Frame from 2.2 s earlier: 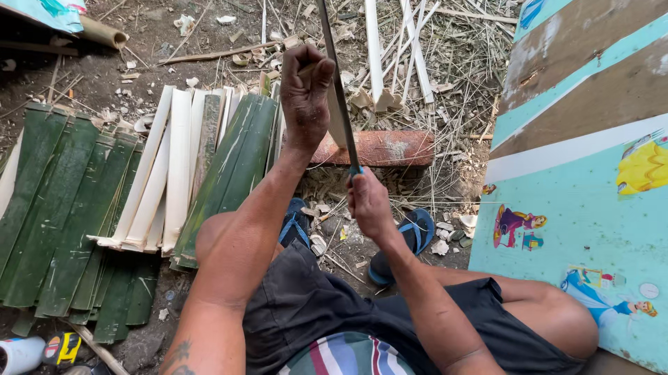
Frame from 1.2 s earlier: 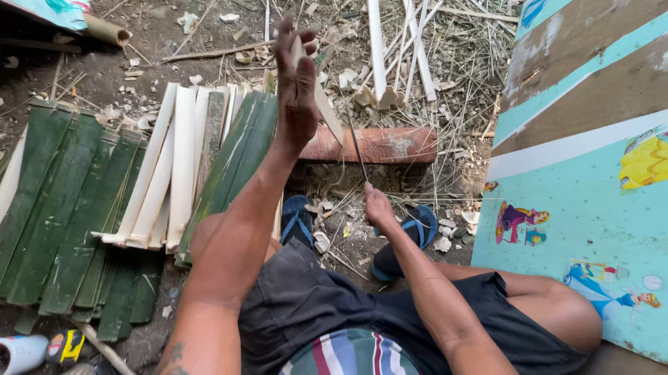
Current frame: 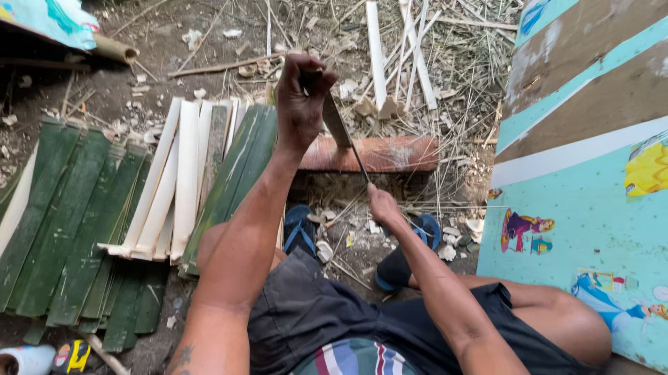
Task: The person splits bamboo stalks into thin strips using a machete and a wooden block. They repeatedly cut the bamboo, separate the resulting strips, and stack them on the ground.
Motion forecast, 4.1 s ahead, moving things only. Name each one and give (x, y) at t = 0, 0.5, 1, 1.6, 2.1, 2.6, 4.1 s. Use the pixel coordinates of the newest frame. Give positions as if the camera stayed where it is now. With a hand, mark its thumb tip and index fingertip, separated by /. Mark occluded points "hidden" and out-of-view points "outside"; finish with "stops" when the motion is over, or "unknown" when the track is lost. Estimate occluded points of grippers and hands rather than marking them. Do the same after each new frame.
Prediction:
machete with blue handle: (358, 158) (330, 111) (341, 142) (427, 166) (377, 171) (348, 148) (344, 166)
green bamboo slat: (331, 112) (323, 105) (316, 104) (324, 83) (351, 93) (331, 113) (304, 116)
left hand: (334, 70)/(318, 68) (318, 66)/(303, 64) (306, 67)/(276, 52) (312, 72)/(280, 48) (360, 127)/(361, 115) (332, 66)/(322, 49) (284, 73)/(278, 50)
right hand: (368, 177)/(368, 197) (350, 177)/(347, 191) (356, 181)/(357, 191) (424, 190)/(413, 206) (380, 203)/(379, 210) (361, 193)/(353, 202) (357, 197)/(356, 215)

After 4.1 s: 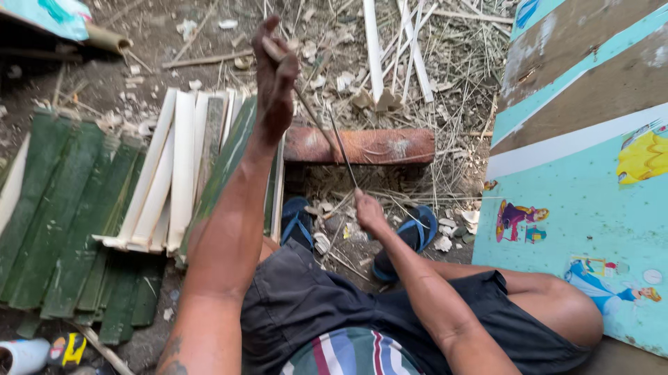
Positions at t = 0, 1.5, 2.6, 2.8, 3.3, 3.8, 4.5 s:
machete with blue handle: (343, 156) (342, 142) (173, 196) (182, 196) (205, 175) (300, 104) (442, 132)
green bamboo slat: (305, 102) (241, 82) (77, 229) stops
green bamboo slat: hidden hidden (164, 181) (174, 178) (144, 150) (197, 84) (379, 134)
left hand: (286, 56)/(280, 34) (248, 74)/(217, 53) (153, 227)/(139, 222) (176, 228)/(163, 226) (146, 222)/(136, 212) (202, 100)/(183, 70) (395, 162)/(389, 113)
right hand: (356, 187)/(355, 205) (356, 188)/(352, 201) (226, 223)/(245, 215) (230, 222)/(248, 213) (246, 212)/(260, 204) (318, 184)/(320, 184) (435, 210)/(446, 169)

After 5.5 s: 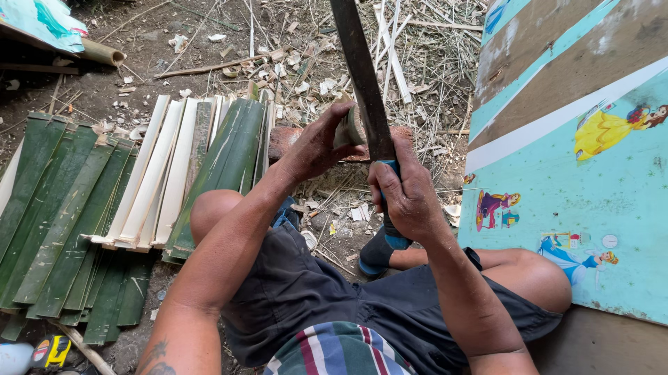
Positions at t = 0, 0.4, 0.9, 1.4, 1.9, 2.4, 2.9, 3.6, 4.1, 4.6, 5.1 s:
machete with blue handle: (369, 99) (374, 88) (363, 73) (364, 68) (325, 146) (321, 139) (331, 125) (328, 164) (331, 153) (376, 143) (325, 93)
green bamboo slat: (350, 130) (356, 119) (354, 110) (351, 100) (339, 129) (303, 85) (311, 83) (315, 85) (309, 78) (300, 81) (309, 97)
thin pale bamboo strip: hidden hidden hidden hidden (346, 26) (282, 21) (303, 25) (305, 30) (347, 22) (316, 18) (316, 18)
left hand: (363, 153)/(355, 103) (366, 142)/(355, 96) (360, 140)/(347, 96) outside (296, 81)/(285, 98) (290, 40)/(303, 47) (307, 45)/(302, 15) (315, 41)/(314, 12) (302, 37)/(299, 9) (279, 14)/(277, 2) (316, 56)/(310, 51)
right hand: (378, 164)/(375, 136) (378, 156)/(391, 142) (391, 144)/(407, 130) (390, 122)/(402, 115) (351, 161)/(354, 150) (326, 167)/(337, 161) (333, 149)/(337, 139) (325, 167)/(332, 162) (331, 169)/(338, 165) (370, 180)/(375, 186) (348, 155)/(337, 171)

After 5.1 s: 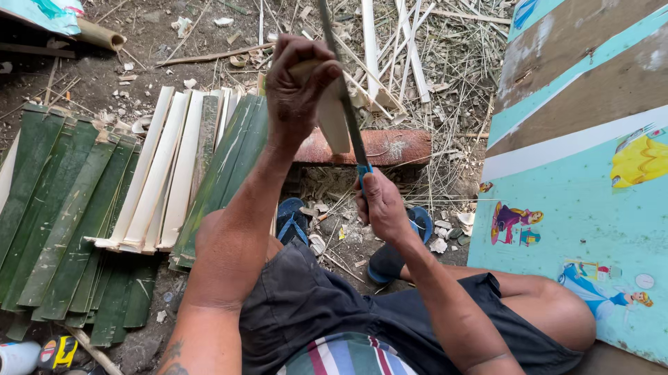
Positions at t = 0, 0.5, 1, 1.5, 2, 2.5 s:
machete with blue handle: (347, 104) (348, 145) (347, 145) (350, 146) (324, 99) (349, 144)
green bamboo slat: (329, 109) (317, 102) (306, 100) (306, 108) (314, 96) (311, 95)
left hand: (341, 71)/(334, 63) (314, 59)/(307, 54) (282, 47)/(279, 42) (272, 47)/(283, 56) (314, 53)/(301, 49) (305, 45)/(288, 47)
right hand: (369, 174)/(356, 188) (365, 181)/(365, 197) (353, 181)/(355, 197) (362, 189)/(359, 207) (348, 175)/(341, 189) (352, 175)/(353, 193)

